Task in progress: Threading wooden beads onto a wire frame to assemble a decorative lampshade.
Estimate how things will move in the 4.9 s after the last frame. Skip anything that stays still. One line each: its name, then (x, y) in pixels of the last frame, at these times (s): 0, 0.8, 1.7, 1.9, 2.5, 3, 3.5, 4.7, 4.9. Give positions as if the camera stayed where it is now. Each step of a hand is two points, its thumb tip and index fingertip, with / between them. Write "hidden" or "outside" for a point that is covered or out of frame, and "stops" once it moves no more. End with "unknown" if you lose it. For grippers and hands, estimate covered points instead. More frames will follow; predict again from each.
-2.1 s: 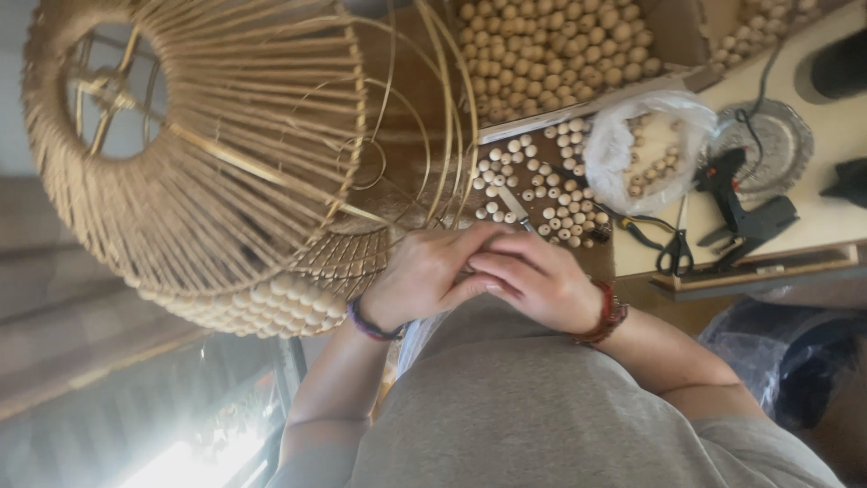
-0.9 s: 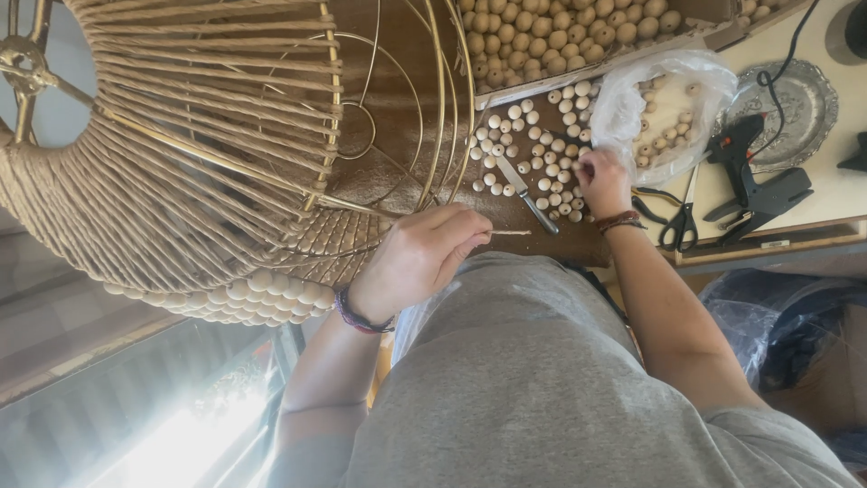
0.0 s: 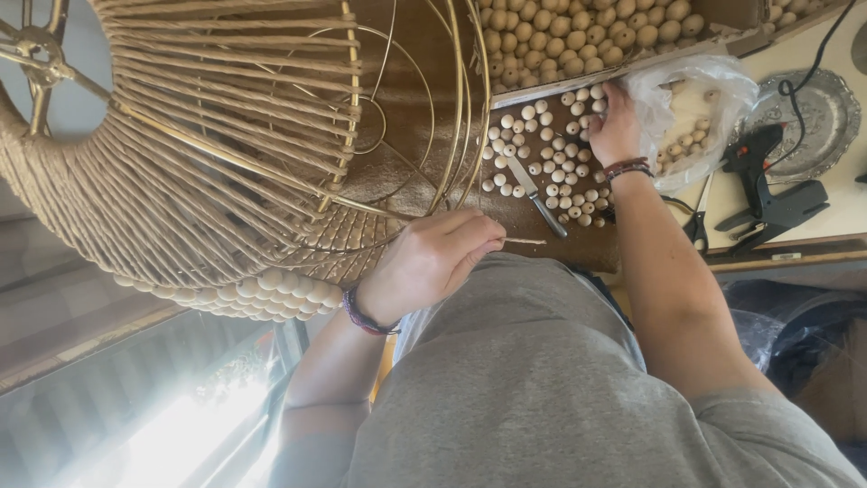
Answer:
thin twine cord: (512, 240) (502, 231) (496, 251) (495, 250) (495, 250) (500, 251) (500, 249) hidden hidden
small wooden bead: hidden (587, 107) (565, 230) (564, 227) (561, 233) (536, 234) (535, 237) (496, 235) (493, 250)
left hand: (498, 241)/(497, 242) (493, 235)/(496, 241) (488, 261)/(480, 266) (488, 263)/(480, 266) (488, 262)/(483, 263) (491, 264)/(502, 247) (495, 261)/(494, 255) (502, 273)/(497, 202) (501, 273)/(509, 244)
right hand: (598, 113)/(605, 83) (582, 115)/(591, 97) (561, 245)/(564, 217) (559, 240)/(564, 214) (556, 247)/(559, 220) (532, 251)/(533, 220) (535, 254)/(531, 220) (508, 240)/(510, 218) (514, 243)/(517, 234)

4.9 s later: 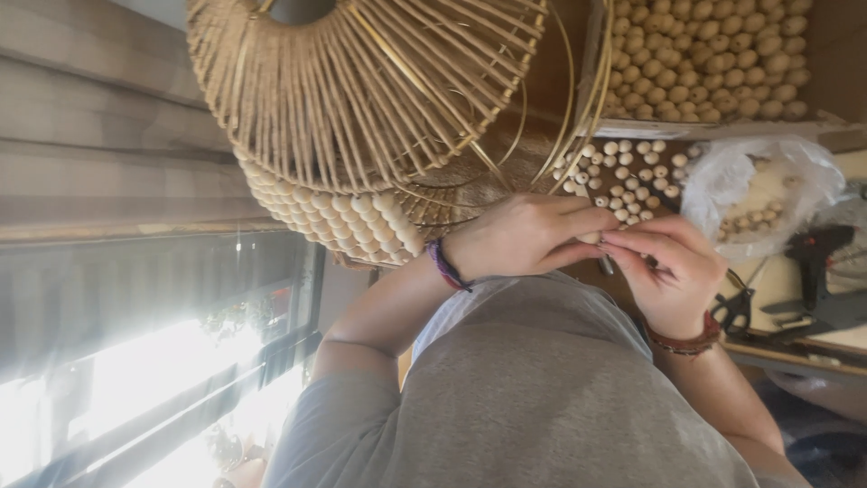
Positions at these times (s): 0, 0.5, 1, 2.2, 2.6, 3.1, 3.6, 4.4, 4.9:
thin twine cord: hidden (605, 242) (612, 224) (623, 227) (621, 221) (623, 227) (641, 233) (628, 209) (611, 211)
small wooden bead: hidden hidden hidden hidden hidden hidden (714, 182) (662, 204) (617, 211)
left hand: (601, 254)/(614, 231) (602, 254)/(608, 239) (598, 227)/(609, 217) (612, 225)/(615, 226) (612, 217)/(618, 218) (613, 223)/(618, 225) (631, 224)/(615, 227) (608, 211)/(602, 220) (616, 224)/(624, 180)
right hand: (605, 240)/(612, 232) (587, 250)/(598, 213) (593, 210)/(605, 223) (748, 192)/(753, 177) (762, 170)/(771, 158) (752, 164)/(754, 163) (729, 178)/(693, 163) (692, 192)/(654, 192) (621, 206)/(626, 192)

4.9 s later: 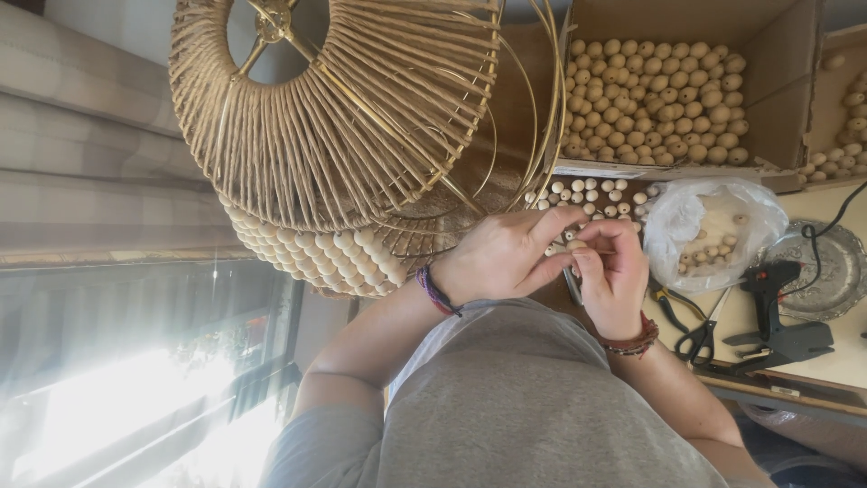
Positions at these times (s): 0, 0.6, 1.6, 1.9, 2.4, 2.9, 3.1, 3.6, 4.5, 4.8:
wire lampshade frame with twine and beads: (359, 129) (359, 129) (359, 129) (359, 129) (363, 143) (377, 123) (408, 126) (397, 135) (356, 123) (356, 123)
thin twine cord: (569, 247) (584, 243) hidden hidden hidden hidden hidden hidden (558, 232) (563, 235)
small wooden bead: hidden (616, 236) (581, 244) hidden hidden hidden hidden hidden hidden hidden
left hand: (573, 259)/(580, 218) (564, 244)/(572, 239) (571, 280)/(568, 234) (563, 268)/(559, 249) (552, 249)/(533, 251) (528, 275)/(514, 281) (534, 264)/(535, 262) (524, 247)/(521, 238) (549, 243)/(545, 242) (556, 241)/(553, 240)
right hand: (581, 242)/(586, 229) (622, 247)/(629, 228) (581, 247)/(591, 235) (571, 234)/(577, 232) (525, 177)/(519, 153) (518, 219)/(517, 206) (515, 226)/(517, 210) (477, 207)/(490, 204) (609, 207)/(610, 201) (590, 203)/(596, 189)

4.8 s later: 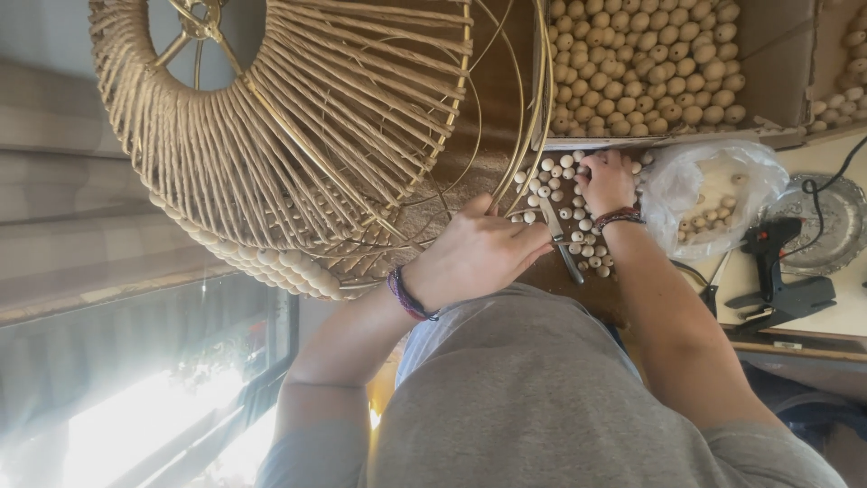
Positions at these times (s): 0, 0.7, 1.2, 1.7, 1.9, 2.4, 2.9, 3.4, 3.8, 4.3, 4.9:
thin twine cord: (555, 239) (569, 237) (567, 241) (488, 318) stops
medium wooden bead: hidden (597, 187) (594, 238) (560, 236) (552, 232) hidden hidden hidden hidden hidden hidden
medium wooden bead: hidden hidden (623, 252) (610, 253) (605, 249) (603, 231) (594, 228) (592, 227) (590, 225) (565, 226) (542, 224)
left hand: (547, 246)/(545, 243) (548, 242)/(548, 242) (546, 243)/(540, 248) (569, 269)/(556, 216) (566, 263)/(561, 208) (550, 234)/(568, 227) (549, 229)/(566, 225) (551, 227)/(565, 222) (550, 228)/(558, 228) (547, 234)/(552, 223) (558, 249)/(546, 215)
right hand: (580, 178)/(586, 164) (599, 194)/(586, 178) (590, 249)/(582, 220) (561, 245)/(570, 217) (572, 242)/(575, 209) (599, 236)/(618, 215) (586, 239)/(598, 217) (584, 236)/(599, 210) (581, 235)/(597, 208) (570, 236)/(578, 213) (565, 225)/(571, 207)

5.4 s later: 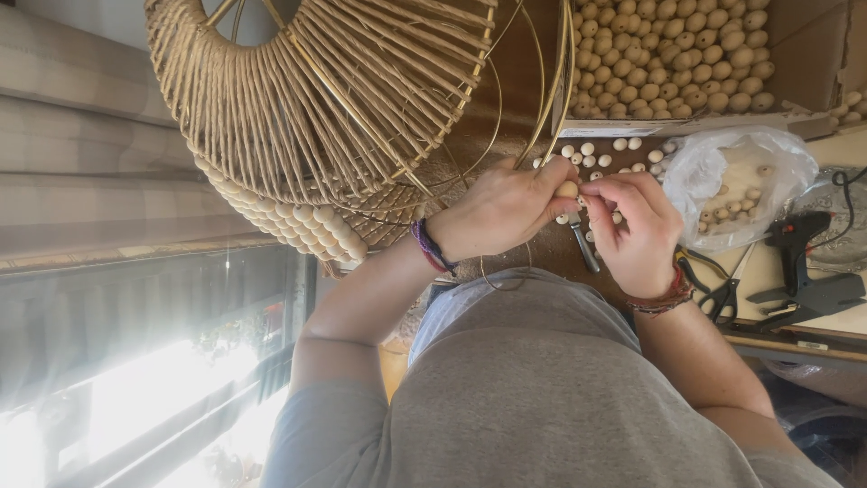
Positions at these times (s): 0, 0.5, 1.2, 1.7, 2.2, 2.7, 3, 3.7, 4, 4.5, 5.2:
thin twine cord: (504, 286) (506, 287) (563, 199) (588, 191) (595, 196) (587, 202) (588, 203) (518, 270) (601, 194) (577, 227) (578, 210)
medium wooden bead: hidden hidden (598, 205) (640, 194) (635, 190) (625, 190) (628, 192) (587, 203) hidden hidden hidden
left hand: (577, 206)/(565, 191) (579, 222)/(566, 186) (550, 206)/(588, 135) (582, 203)/(580, 211) (587, 209)/(594, 205) (585, 210)/(570, 227) (585, 209)/(571, 226) (591, 243)/(588, 193) (581, 208)/(586, 202) (584, 197)/(586, 209) (583, 181)/(590, 193)
right hand: (586, 185)/(585, 186) (567, 200)/(572, 175) (570, 198)/(568, 190) (622, 186)/(611, 189) (624, 198)/(645, 177) (621, 204)/(623, 179) (624, 204)/(626, 178) (588, 215)/(603, 186) (632, 196)/(631, 185) (646, 97)/(644, 89) (628, 76)/(630, 68)

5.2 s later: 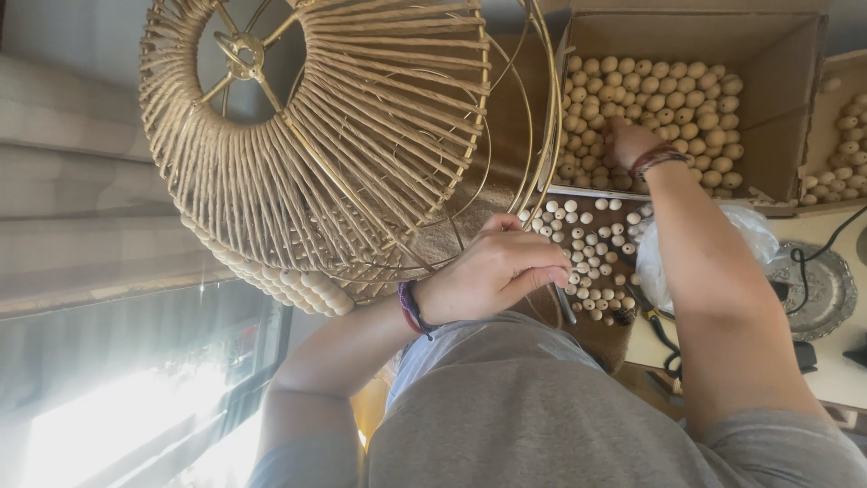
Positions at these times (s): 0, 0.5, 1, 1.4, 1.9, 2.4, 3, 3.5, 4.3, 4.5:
thin twine cord: (557, 298) (533, 313) (534, 326) (535, 338) (536, 354) (564, 294) (575, 295) (571, 302) (571, 296) (579, 301)
large wooden bead: hidden (611, 243) (573, 270) (550, 288) hidden hidden hidden hidden hidden hidden
large wooden bead: hidden (616, 271) (611, 294) (616, 305) (622, 274) hidden hidden (604, 289) hidden hidden
left hand: (562, 271)/(569, 282) (551, 265)/(559, 276) (552, 296)/(563, 255) (562, 310)/(581, 264) (546, 299)/(544, 317) (547, 297)/(557, 327) (551, 300)/(569, 318) (558, 307)/(541, 326) (558, 297)/(562, 307) (556, 308)/(554, 323)
right hand: (610, 143)/(612, 134) (630, 244)/(590, 223) (566, 286)/(564, 242) (565, 291)/(558, 277) (618, 280)/(604, 268) (542, 314)/(561, 308) (544, 301)/(544, 286) (615, 301)/(613, 281) (570, 312)/(575, 287) (602, 281)/(599, 288)

